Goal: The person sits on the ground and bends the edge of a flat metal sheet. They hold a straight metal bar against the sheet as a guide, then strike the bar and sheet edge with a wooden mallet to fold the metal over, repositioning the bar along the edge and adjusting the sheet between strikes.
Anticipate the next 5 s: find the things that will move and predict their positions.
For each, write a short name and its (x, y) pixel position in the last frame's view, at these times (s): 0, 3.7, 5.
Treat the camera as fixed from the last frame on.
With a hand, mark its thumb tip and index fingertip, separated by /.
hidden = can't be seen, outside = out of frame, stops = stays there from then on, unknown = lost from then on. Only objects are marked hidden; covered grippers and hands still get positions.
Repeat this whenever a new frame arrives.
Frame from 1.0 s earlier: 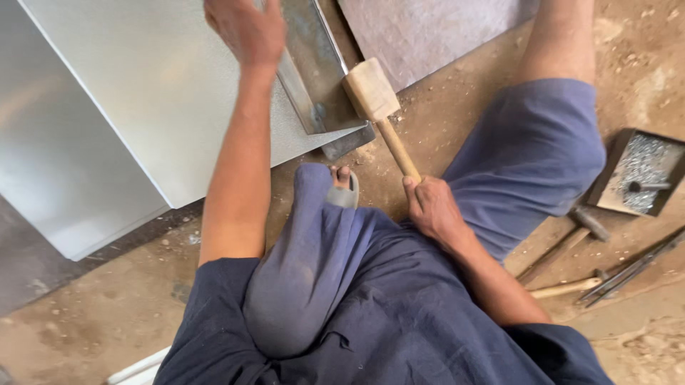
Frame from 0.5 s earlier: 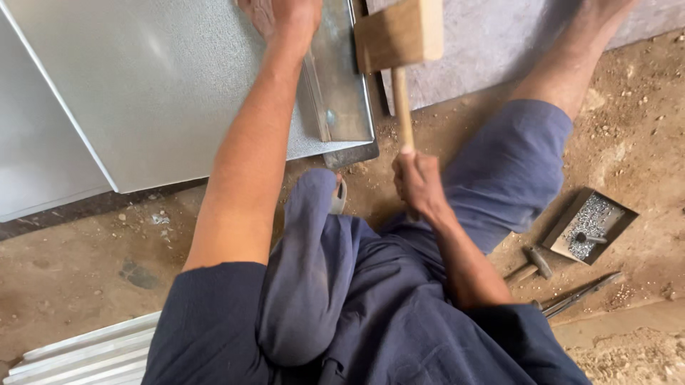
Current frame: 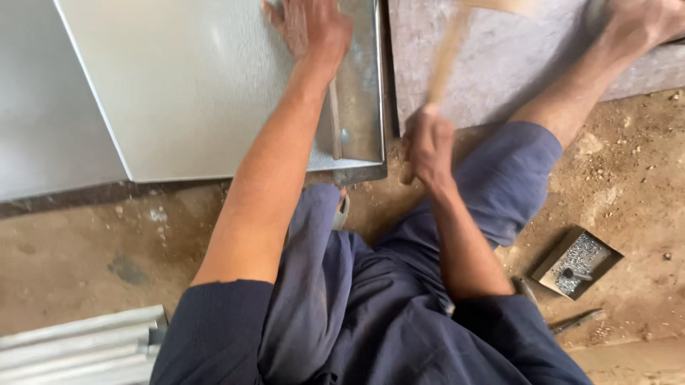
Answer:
wooden mallet: (454, 37) (521, 100) (422, 44)
dark steel angle bar: (356, 70) hidden outside
right hand: (431, 108)/(413, 133) (466, 195)/(436, 209) (377, 141)/(393, 159)

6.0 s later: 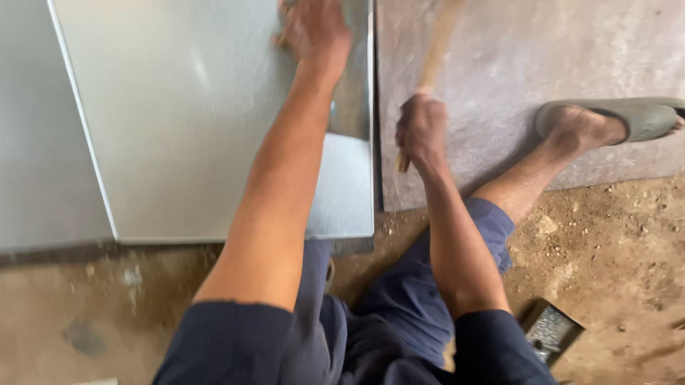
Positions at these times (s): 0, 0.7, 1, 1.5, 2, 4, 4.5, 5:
wooden mallet: (441, 30) outside outside outside outside (438, 47) (606, 141) (439, 156)
dark steel angle bar: (354, 43) (355, 30) (354, 27) (354, 25) (352, 26) (354, 68) (343, 46) (300, 34)
right hand: (423, 91)/(407, 119) (413, 54)/(403, 87) (419, 37)/(406, 68) (414, 8)/(404, 51) (414, 3)/(409, 44) (419, 139)/(414, 163) (467, 187)/(440, 201) (413, 228)/(412, 243)

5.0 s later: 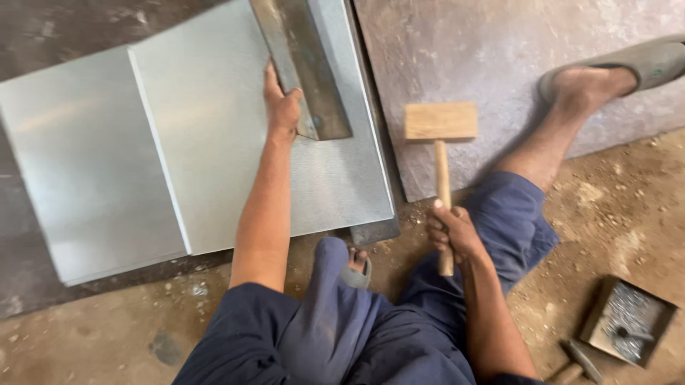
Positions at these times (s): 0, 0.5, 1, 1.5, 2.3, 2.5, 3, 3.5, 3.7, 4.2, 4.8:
wooden mallet: (441, 133) (445, 145) (447, 138) (452, 146) stops
dark steel angle bar: (303, 59) (200, 266) (190, 332) stops
galvanized metal sheet with folded edges: (257, 123) (257, 123) (267, 125) (285, 105) (331, 107) (312, 128) (268, 132) (279, 132) (278, 130) (282, 124) (282, 124)
left hand: (300, 91)/(276, 51) (204, 279)/(168, 274) (182, 247)/(146, 250) (226, 223)/(194, 228) (264, 215)/(268, 213) (274, 250)/(280, 253) (246, 233)/(255, 236) (249, 240)/(262, 244) (246, 244)/(258, 243) (276, 233)/(283, 234) (282, 252)/(287, 251)
right hand: (434, 204)/(436, 220) (418, 203)/(419, 214) (423, 200)/(431, 207) (449, 202)/(440, 203) (444, 171)/(437, 185) (437, 187)/(432, 186) (384, 151)/(379, 136) (383, 153)/(382, 141) (414, 175)/(419, 164) (448, 200)/(455, 197) (449, 213)/(458, 205)

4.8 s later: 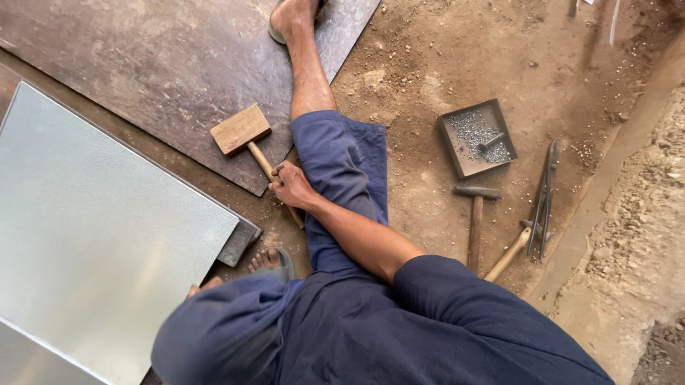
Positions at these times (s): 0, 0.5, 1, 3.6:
wooden mallet: (245, 136) (245, 136) (245, 136) (229, 192)
left hand: (184, 322)/(195, 317) (142, 343)/(122, 347) unknown
right hand: (266, 181)/(271, 169) (273, 180)/(280, 177) (263, 187)/(273, 182) (262, 238)/(280, 252)

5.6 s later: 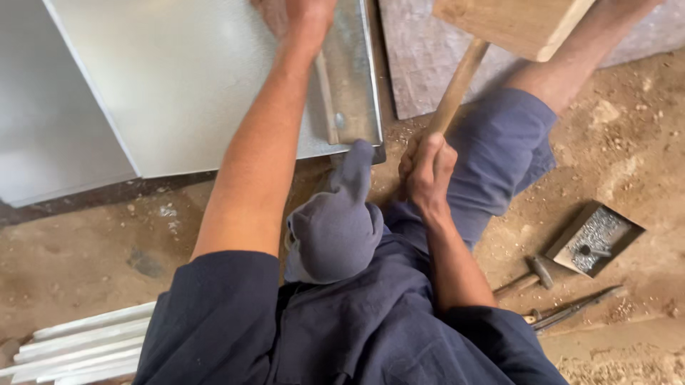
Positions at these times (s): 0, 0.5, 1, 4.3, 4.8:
wooden mallet: (492, 30) outside outside (433, 92) (367, 73)
dark steel angle bar: hidden (346, 45) (339, 25) hidden (307, 15)
right hand: (427, 130)/(410, 153) (425, 65)/(411, 100) (409, 26)/(398, 65) (433, 183)/(422, 205) (389, 157)/(395, 183)

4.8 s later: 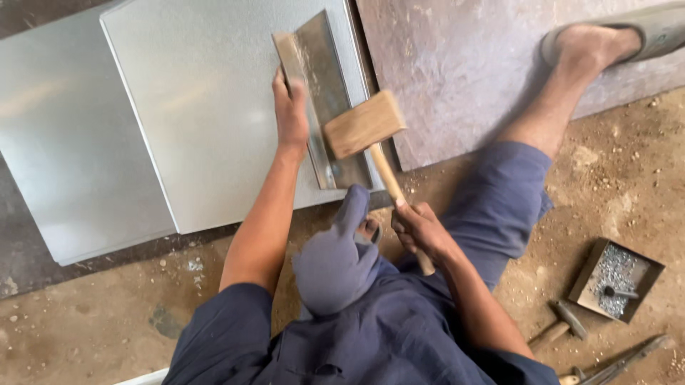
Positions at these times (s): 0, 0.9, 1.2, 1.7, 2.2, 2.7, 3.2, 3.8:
wooden mallet: (369, 135) (404, 88) outside outside outside outside outside outside
dark steel angle bar: (321, 98) (334, 42) (338, 24) (340, 24) (337, 9) (339, 16) (338, 13) (342, 33)
right hand: (394, 201)/(402, 225) (383, 166)/(399, 179) (406, 68)/(393, 94) (399, 2)/(386, 35) outside/(377, 18) outside/(377, 19) outside/(379, 28) (396, 13)/(395, 43)

